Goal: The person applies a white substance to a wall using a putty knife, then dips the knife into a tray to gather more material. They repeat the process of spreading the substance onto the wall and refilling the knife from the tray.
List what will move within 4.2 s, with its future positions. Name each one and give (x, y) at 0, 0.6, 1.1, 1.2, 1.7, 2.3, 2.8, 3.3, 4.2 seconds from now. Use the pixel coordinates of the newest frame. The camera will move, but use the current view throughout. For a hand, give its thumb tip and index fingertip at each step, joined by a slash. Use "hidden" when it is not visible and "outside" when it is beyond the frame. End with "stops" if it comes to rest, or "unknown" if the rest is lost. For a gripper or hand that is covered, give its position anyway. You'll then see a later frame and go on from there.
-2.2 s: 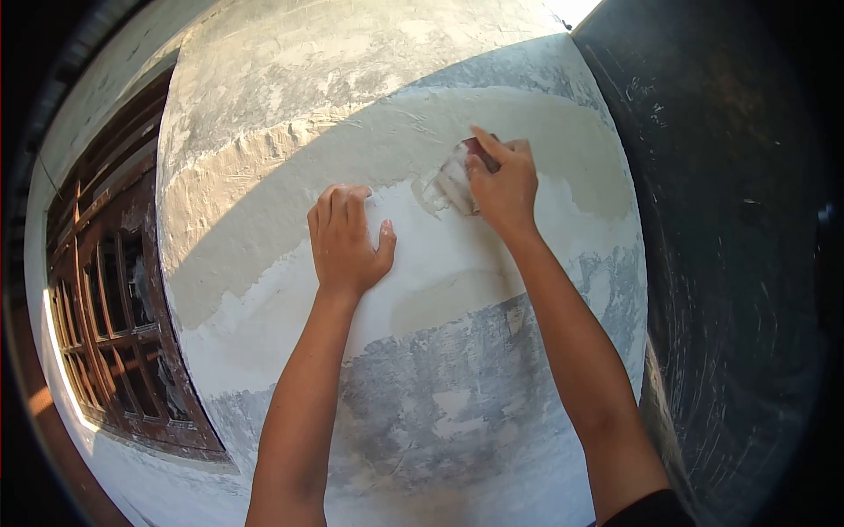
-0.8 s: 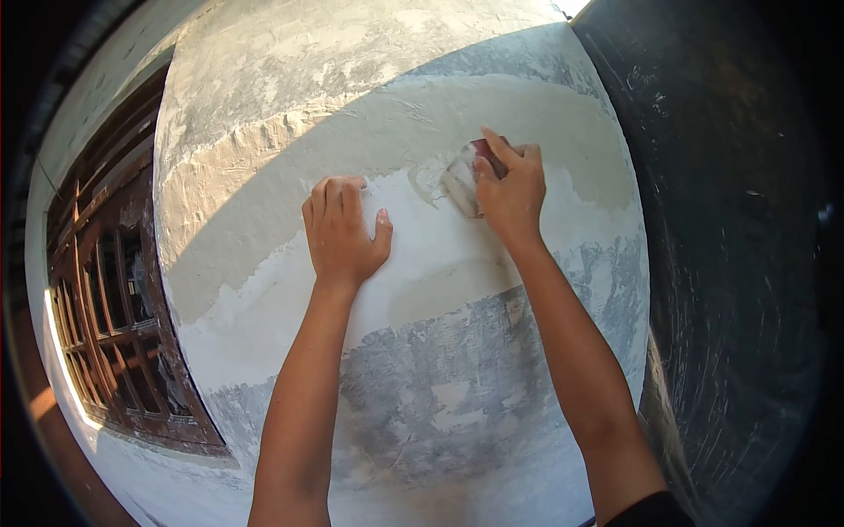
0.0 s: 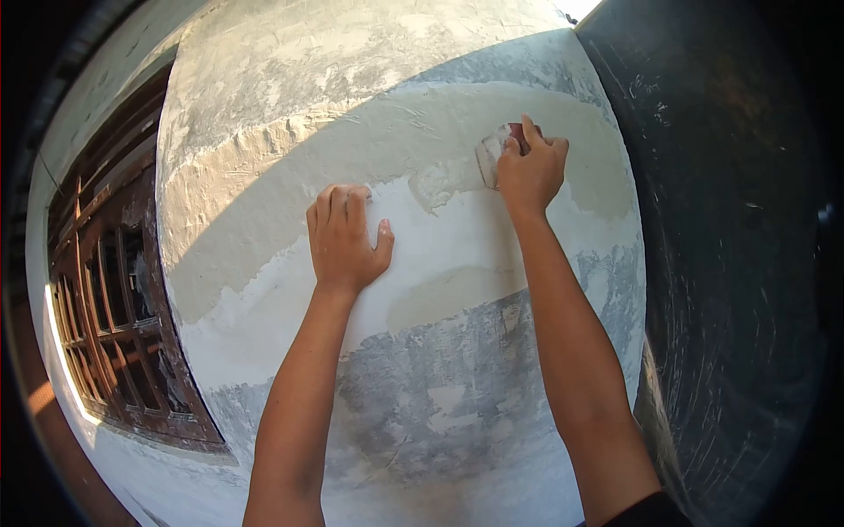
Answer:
red putty knife: (504, 153) (517, 208) (576, 325) (590, 349) (610, 464) outside outside outside outside
left hand: (379, 222)/(365, 190) (391, 236)/(381, 204) (543, 368)/(544, 340) (557, 390)/(558, 367) (592, 486)/(588, 473) outside outside stops
right hand: (507, 142)/(521, 118) (530, 198)/(541, 166) (587, 314)/(587, 304) (601, 339)/(601, 330) (617, 455)/(617, 450) outside outside outside outside

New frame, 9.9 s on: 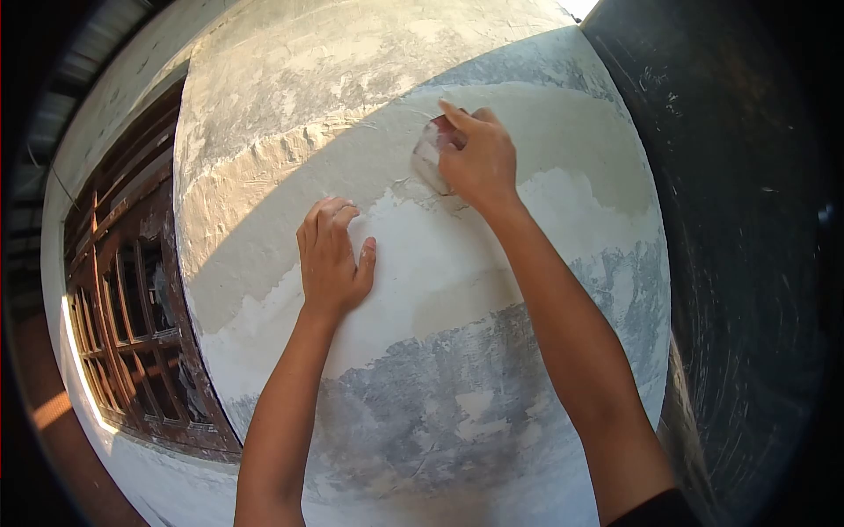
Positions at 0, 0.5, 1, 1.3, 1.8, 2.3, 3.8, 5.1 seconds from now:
red putty knife: (437, 149) (468, 154) (451, 178) (464, 182) (478, 204) (504, 212) (501, 217) (603, 466)
left hand: (366, 238)/(356, 209) (364, 241)/(353, 210) (367, 245)/(355, 213) (369, 245)/(355, 213) (371, 247)/(358, 216) (372, 248)/(359, 217) (376, 251)/(371, 223) (581, 497)/(577, 482)
right hand: (449, 144)/(441, 114) (461, 149)/(465, 122) (468, 171)/(463, 137) (479, 187)/(479, 139) (494, 206)/(498, 189) (515, 215)/(525, 201) (519, 215)/(525, 171) (610, 462)/(605, 441)

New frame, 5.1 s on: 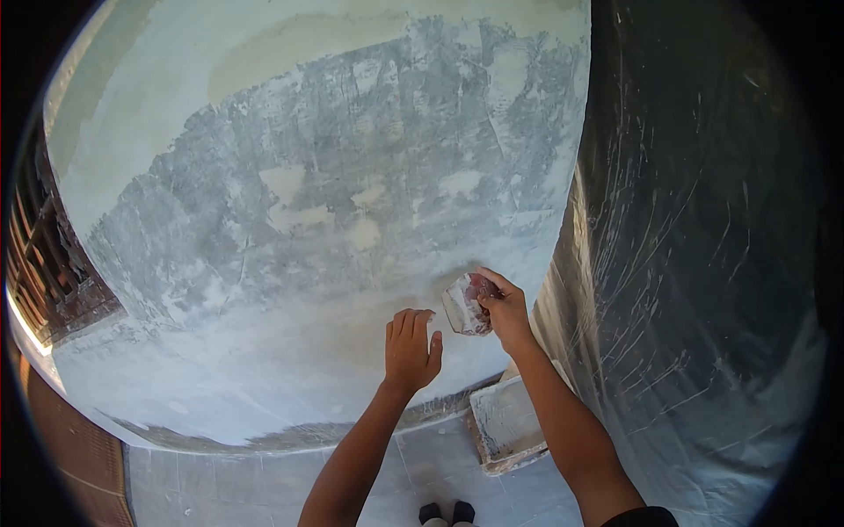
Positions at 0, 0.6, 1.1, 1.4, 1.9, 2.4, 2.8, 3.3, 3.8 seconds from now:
red putty knife: (470, 302) (494, 412) (524, 450) (532, 438) (532, 421) (534, 427) (534, 433) (528, 439) (531, 420)
left hand: (436, 335)/(432, 313) (463, 416)/(458, 402) (492, 438)/(475, 430) (483, 434)/(471, 437) (485, 437)/(479, 438) stops
right hand: (478, 299)/(474, 270) (497, 410)/(495, 393) (531, 448)/(530, 434) (541, 438)/(539, 422) (540, 421)/(534, 410) (538, 427)/(543, 415) (528, 437)/(539, 429) (529, 442)/(536, 433) (537, 419)/(535, 409)

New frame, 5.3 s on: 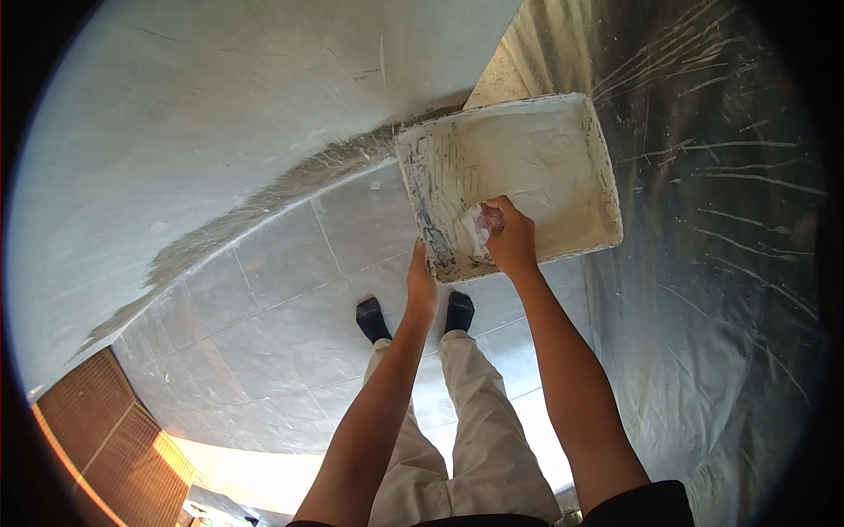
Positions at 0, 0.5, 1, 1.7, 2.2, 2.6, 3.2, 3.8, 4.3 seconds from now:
red putty knife: (483, 227) (456, 229) (452, 235) (483, 180) hidden hidden hidden hidden hidden
left hand: (418, 240)/(424, 235) (406, 238)/(418, 237) (403, 236)/(419, 235) (348, 206)/(364, 182) unknown
right hand: (495, 228)/(489, 206) (466, 228)/(462, 206) (466, 230)/(462, 209) (500, 187)/(511, 141) unknown

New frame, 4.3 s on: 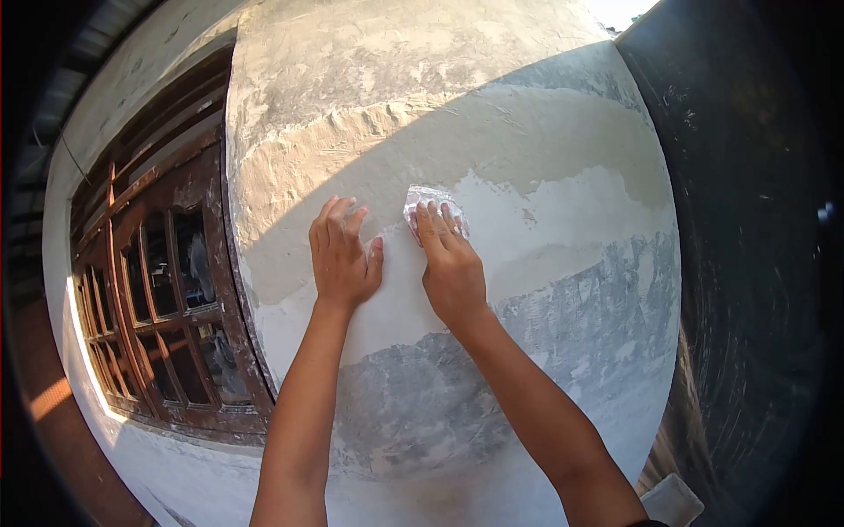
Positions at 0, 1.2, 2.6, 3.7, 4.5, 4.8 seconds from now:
red putty knife: (431, 211) (452, 173) (455, 173) (449, 175) (443, 189) (474, 184)
right hand: (430, 247)/(422, 208) (457, 173)/(459, 137) (465, 170)/(452, 138) (448, 175)/(444, 141) (453, 187)/(458, 149) (482, 178)/(494, 146)

